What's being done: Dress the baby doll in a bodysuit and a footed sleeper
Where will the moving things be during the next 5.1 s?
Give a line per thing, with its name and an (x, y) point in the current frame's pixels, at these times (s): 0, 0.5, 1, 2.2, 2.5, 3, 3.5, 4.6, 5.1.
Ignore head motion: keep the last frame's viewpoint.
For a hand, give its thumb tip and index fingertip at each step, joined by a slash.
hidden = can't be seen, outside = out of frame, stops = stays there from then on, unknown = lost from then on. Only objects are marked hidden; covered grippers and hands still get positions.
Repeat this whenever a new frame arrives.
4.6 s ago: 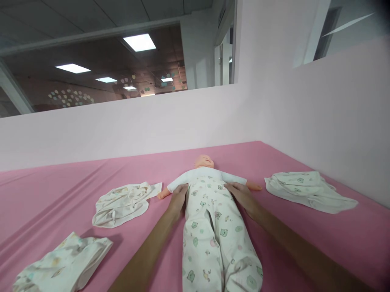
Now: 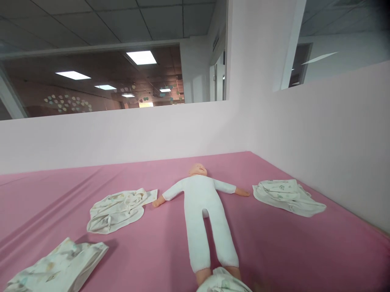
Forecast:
green-print baby pants: hidden hidden hidden hidden hidden (275, 269) hidden hidden outside

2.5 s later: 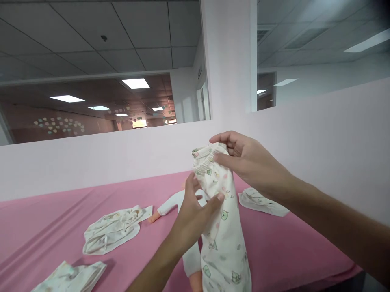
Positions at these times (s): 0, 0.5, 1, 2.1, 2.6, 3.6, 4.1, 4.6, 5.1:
green-print baby pants: (221, 221) (208, 216) (235, 220) (217, 249) (255, 243) (290, 238) stops
white long-sleeved baby bodysuit: (113, 229) (113, 229) (113, 229) (113, 229) (113, 229) (122, 215) (176, 224) (156, 223) (166, 233)
left hand: (219, 191)/(196, 172) (190, 165)/(193, 166) (219, 206)/(222, 204) (201, 197)/(199, 195) (173, 212)/(172, 218) (113, 195)/(107, 201) (163, 188)/(167, 194) unknown
right hand: (216, 157)/(210, 143) (216, 158)/(212, 152) (237, 142)/(241, 137) (219, 223)/(217, 224) unknown

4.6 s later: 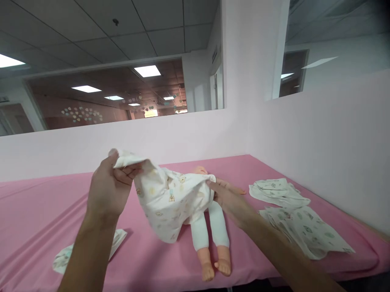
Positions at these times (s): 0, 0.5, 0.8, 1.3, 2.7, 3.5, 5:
white long-sleeved baby bodysuit: (169, 199) (180, 205) (177, 201) (166, 205) (172, 216) (169, 219) (162, 248)
right hand: (207, 180)/(202, 185) (178, 154)/(179, 170) (174, 167)/(164, 172) (190, 196)/(196, 201) (170, 184)/(172, 183) (175, 195)/(180, 201) (212, 211)/(212, 215)

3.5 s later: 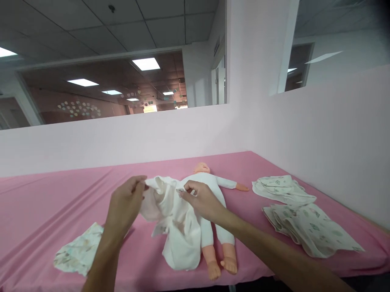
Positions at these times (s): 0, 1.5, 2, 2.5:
white long-sleeved baby bodysuit: (175, 219) (174, 252) (197, 259) (171, 245)
left hand: (146, 182)/(148, 177) (145, 224)/(125, 233) unknown
right hand: (180, 192)/(184, 199) (219, 210)/(219, 213) (247, 216)/(259, 222) (221, 188)/(231, 198)

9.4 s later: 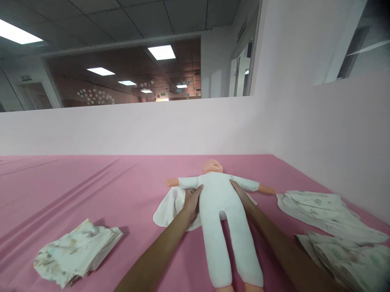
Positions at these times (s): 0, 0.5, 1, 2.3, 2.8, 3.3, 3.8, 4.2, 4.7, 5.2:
baby doll: (219, 199) (218, 198) (220, 198) (218, 192) (218, 191) (217, 190) (213, 198) (213, 197) (214, 200) (214, 196)
white long-sleeved baby bodysuit: (177, 207) (177, 207) (184, 211) (183, 211) (179, 199) (179, 192) (178, 196) (184, 191) (181, 195) (180, 190)
left hand: (202, 184)/(196, 183) (202, 186)/(199, 189) (195, 197)/(195, 202) (171, 185)/(169, 188) (188, 162)/(186, 168) (184, 190)/(186, 183) (186, 196)/(189, 187) (167, 190)/(163, 182) (159, 195)/(153, 191) (197, 173)/(199, 168)

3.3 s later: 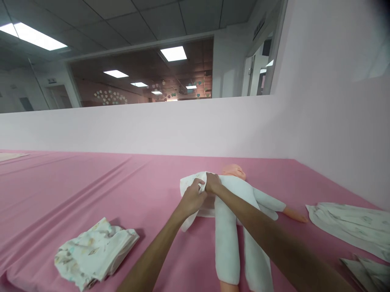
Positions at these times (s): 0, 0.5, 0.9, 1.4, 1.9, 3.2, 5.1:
baby doll: (238, 195) (233, 204) (234, 203) (236, 206) (236, 201) (235, 191) (222, 195)
white long-sleeved baby bodysuit: (196, 195) (196, 199) (201, 194) (197, 198) (199, 192) hidden (247, 197)
left hand: (205, 194)/(206, 185) (207, 200)/(208, 190) (183, 191)/(178, 182) (173, 196)/(167, 191) (217, 175)/(218, 170) (257, 181)/(258, 177) (244, 181)/(244, 175)
right hand: (200, 185)/(203, 181) (206, 179)/(200, 176) (219, 173)/(213, 175) (217, 179)/(213, 182) (299, 218)/(302, 228) unknown

